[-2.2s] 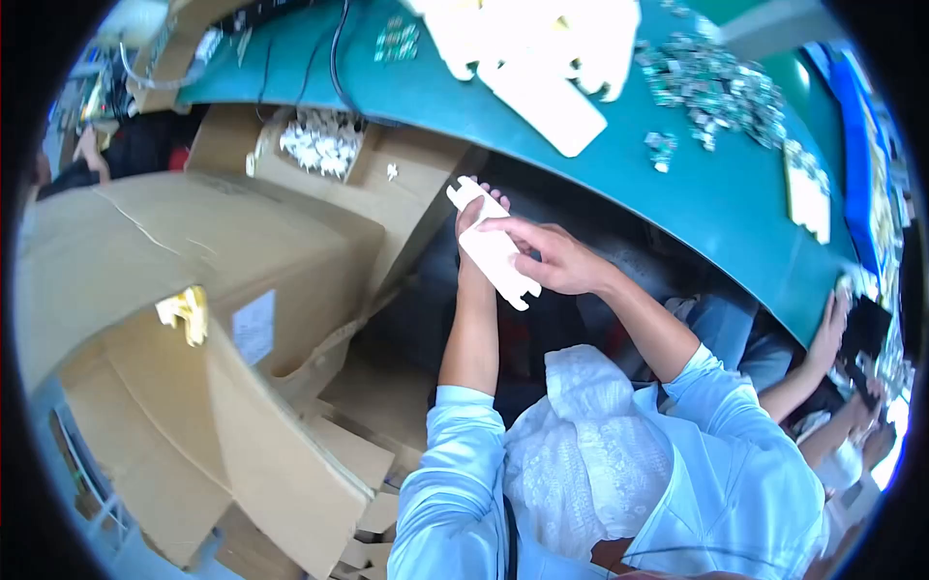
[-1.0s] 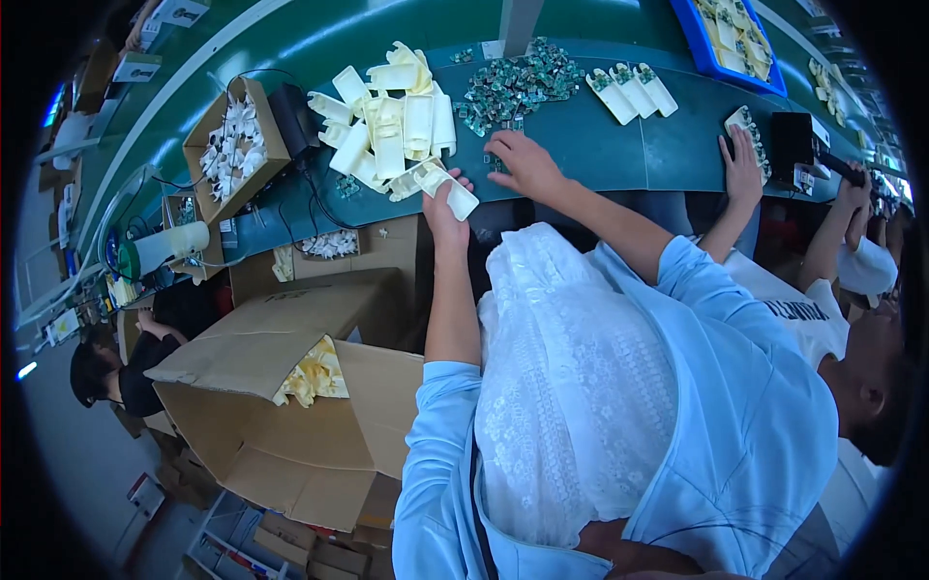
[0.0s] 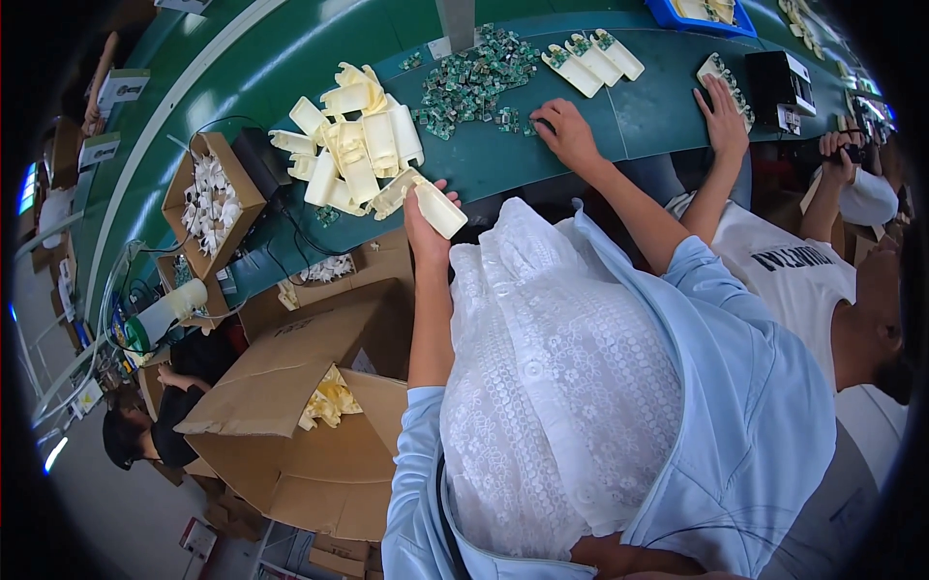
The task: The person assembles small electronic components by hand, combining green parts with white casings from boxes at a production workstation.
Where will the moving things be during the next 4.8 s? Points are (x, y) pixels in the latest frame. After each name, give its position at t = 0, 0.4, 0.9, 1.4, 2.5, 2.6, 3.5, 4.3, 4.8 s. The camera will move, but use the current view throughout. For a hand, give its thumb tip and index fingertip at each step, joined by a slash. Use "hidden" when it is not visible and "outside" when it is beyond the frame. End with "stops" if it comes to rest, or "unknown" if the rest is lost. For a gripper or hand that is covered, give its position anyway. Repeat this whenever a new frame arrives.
cream plastic casing: (433, 204) (456, 182) (450, 187) (439, 194) (437, 199) (436, 199) (441, 190) (629, 116) (629, 116)
cream plastic casing: (390, 196) (390, 196) (390, 196) (390, 196) (390, 196) (390, 196) (390, 196) (399, 197) (413, 188)
small green circuit board: (533, 129) (453, 164) (432, 159) (424, 159) (420, 167) (420, 168) (428, 160) (623, 99) (623, 99)
left hand: (413, 192)/(423, 178) (407, 163)/(433, 132) (411, 159)/(431, 128) (410, 164)/(422, 134) (419, 175)/(425, 141) (415, 177)/(421, 142) (416, 167)/(428, 140) (403, 195)/(398, 179) (413, 191)/(391, 178)
right hand: (541, 125)/(537, 114) (470, 154)/(460, 140) (451, 150)/(437, 138) (440, 159)/(429, 144) (442, 175)/(427, 157) (441, 174)/(424, 156) (445, 168)/(432, 148) (566, 112)/(574, 89) (549, 125)/(544, 102)

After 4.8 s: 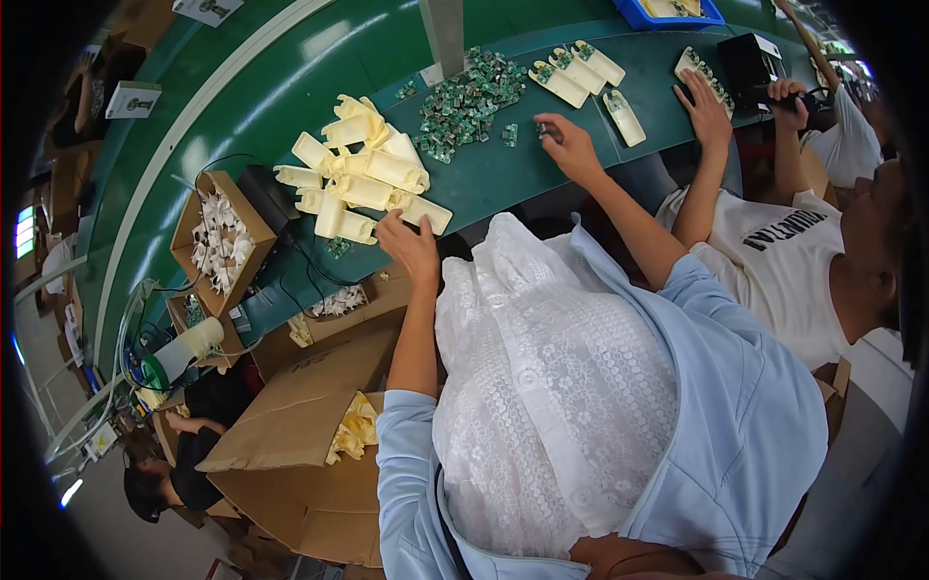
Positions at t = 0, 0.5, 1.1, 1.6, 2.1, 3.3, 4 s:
cream plastic casing: (421, 213) (418, 224) (454, 205) (461, 208) (463, 213) (464, 220) (460, 225)
small green circuit board: (546, 130) (563, 127) (441, 184) (441, 183) (441, 186) (439, 194) (439, 198)
left hand: (421, 217)/(398, 205) (406, 220)/(387, 212) (446, 201)/(433, 161) (442, 192)/(440, 161) (441, 188)/(447, 167) (440, 197)/(440, 172) (436, 198)/(439, 172)
right hand: (544, 139)/(537, 118) (571, 125)/(572, 112) (456, 178)/(444, 167) (458, 177)/(448, 165) (461, 188)/(449, 179) (457, 196)/(451, 182) (460, 196)/(449, 186)

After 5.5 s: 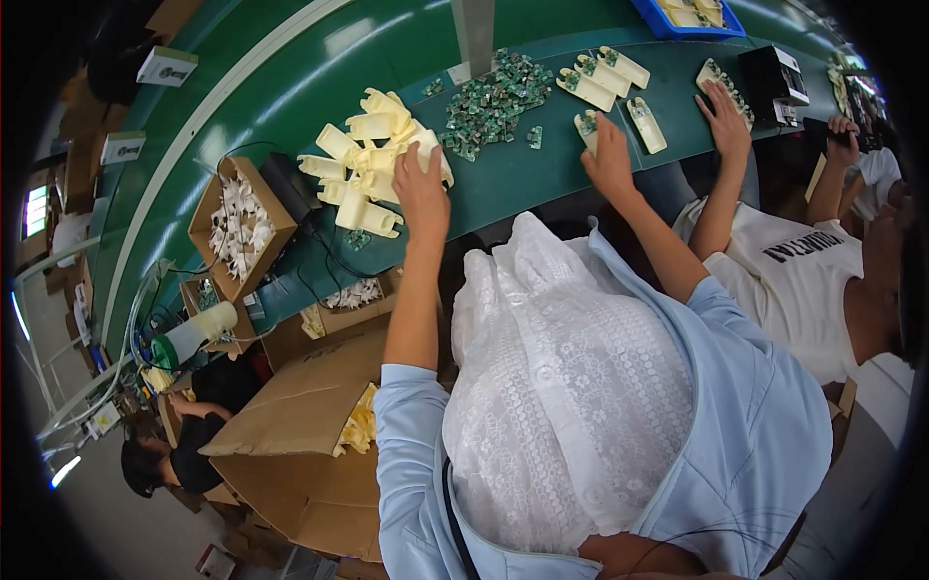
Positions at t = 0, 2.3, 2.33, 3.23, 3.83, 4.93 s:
cream plastic casing: (592, 136) (620, 144) stops
cream plastic casing: (421, 151) (478, 203) (478, 203) (581, 137) (601, 132) (601, 132)
cream plastic casing: hidden (386, 192) (386, 192) (391, 188) (403, 198) (462, 192)
small green circuit board: (588, 125) (632, 123) stops
small green circuit board: (534, 138) (464, 176) (464, 176) (573, 127) (593, 117) (593, 117)
small green circuit board: hidden hidden hidden hidden (511, 125) (545, 135)
left hand: (434, 174)/(437, 149) (453, 180)/(462, 158) (453, 180)/(462, 158) (386, 193)/(374, 199) (395, 198)/(390, 191) (464, 187)/(458, 163)
right hand: (586, 150)/(597, 113) (483, 175)/(470, 160) (483, 174)/(469, 159) (573, 147)/(584, 111) (511, 125)/(515, 120) (547, 147)/(546, 126)

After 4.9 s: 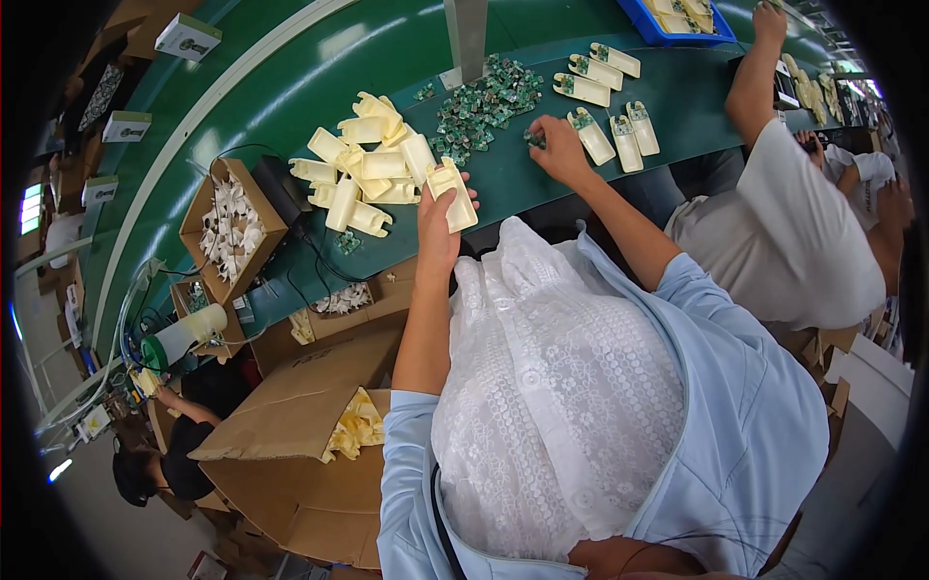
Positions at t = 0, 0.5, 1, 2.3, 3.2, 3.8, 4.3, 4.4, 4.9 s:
cream plastic casing: (451, 196) (467, 193) (462, 203) (465, 216) (462, 211) (463, 209) (459, 210) (460, 211) (484, 181)
small green circuit board: (534, 139) (480, 159) (457, 167) (430, 191) (436, 186) (440, 184) (437, 185) (439, 185) (475, 168)
left hand: (453, 191)/(448, 167) (465, 178)/(459, 160) (442, 180)/(455, 156) (446, 183)/(460, 154) (435, 186)/(446, 159) (434, 180)/(450, 157) (429, 182)/(449, 160) (430, 183)/(449, 159) (458, 169)/(458, 147)
right hand: (536, 151)/(535, 130) (482, 163)/(488, 155) (479, 167)/(477, 158) (464, 184)/(463, 173) (470, 174)/(446, 159) (471, 175)/(448, 154) (471, 179)/(447, 155) (469, 180)/(445, 155) (495, 177)/(487, 142)

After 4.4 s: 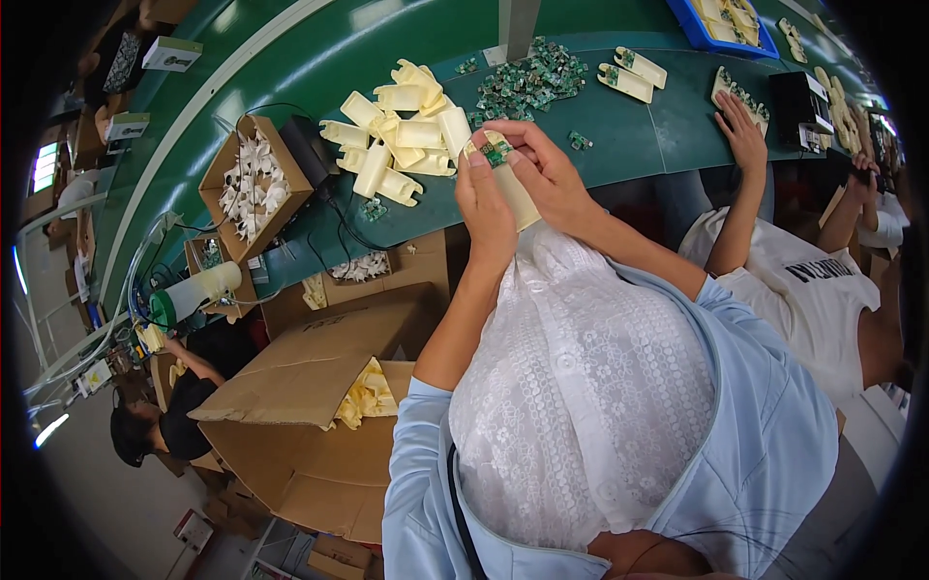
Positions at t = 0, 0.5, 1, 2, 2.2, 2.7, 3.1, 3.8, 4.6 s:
cream plastic casing: (508, 184) (528, 158) (660, 122) (666, 132) stops
cream plastic casing: (454, 132) (454, 132) (462, 134) (504, 165) (496, 173) (498, 178) stops
small green circuit board: (495, 154) (521, 143) (656, 110) (664, 115) stops
small green circuit board: (579, 141) (579, 141) (579, 141) (591, 117) (589, 117) (528, 120) (492, 155) stops
left hand: (470, 155)/(490, 133) (495, 145)/(497, 123) (454, 152)/(469, 131) (478, 147)/(502, 126) (463, 153)/(497, 129) (464, 153)/(490, 131) (468, 150)/(489, 128) (472, 150)/(491, 130) (472, 153)/(488, 136)
right hand: (510, 156)/(488, 129) (532, 158)/(528, 121) (652, 126)/(657, 106) (590, 122)/(591, 110) (589, 120)/(591, 110) (544, 121)/(536, 112) (506, 146)/(497, 134) (506, 147)/(498, 133) (508, 145)/(490, 127)

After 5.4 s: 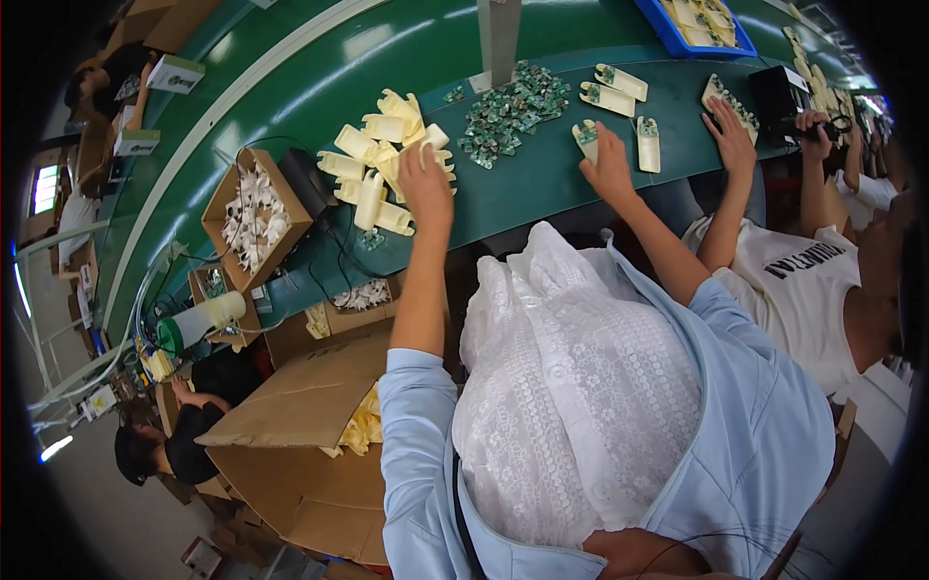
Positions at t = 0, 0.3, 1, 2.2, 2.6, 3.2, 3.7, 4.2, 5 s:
cream plastic casing: (592, 146) (613, 145) stops
cream plastic casing: (418, 161) (417, 165) (477, 193) (492, 204) (489, 206) (489, 196) (490, 189) (597, 143) (627, 134)
cream plastic casing: (369, 200) (369, 200) (369, 200) (369, 200) (369, 200) (369, 200) (369, 200) (375, 199) (430, 191)
small green circuit board: (585, 135) (605, 128) stops
small green circuit board: hidden hidden (490, 160) (477, 175) (473, 175) (477, 170) (476, 164) (590, 131) (619, 118)
left hand: (440, 164)/(432, 145) (416, 172)/(411, 157) (469, 186)/(466, 159) (471, 182)/(477, 163) (472, 180)/(477, 164) (460, 178)/(475, 161) (463, 172)/(479, 154) (384, 199)/(365, 193) (413, 184)/(415, 167)
right hand: (584, 158)/(596, 123) (549, 147)/(545, 127) (505, 163)/(500, 152) (495, 175)/(491, 165) (491, 178)/(484, 165) (494, 168)/(475, 152) (493, 171)/(478, 146) (587, 157)/(599, 121) (530, 163)/(524, 156)

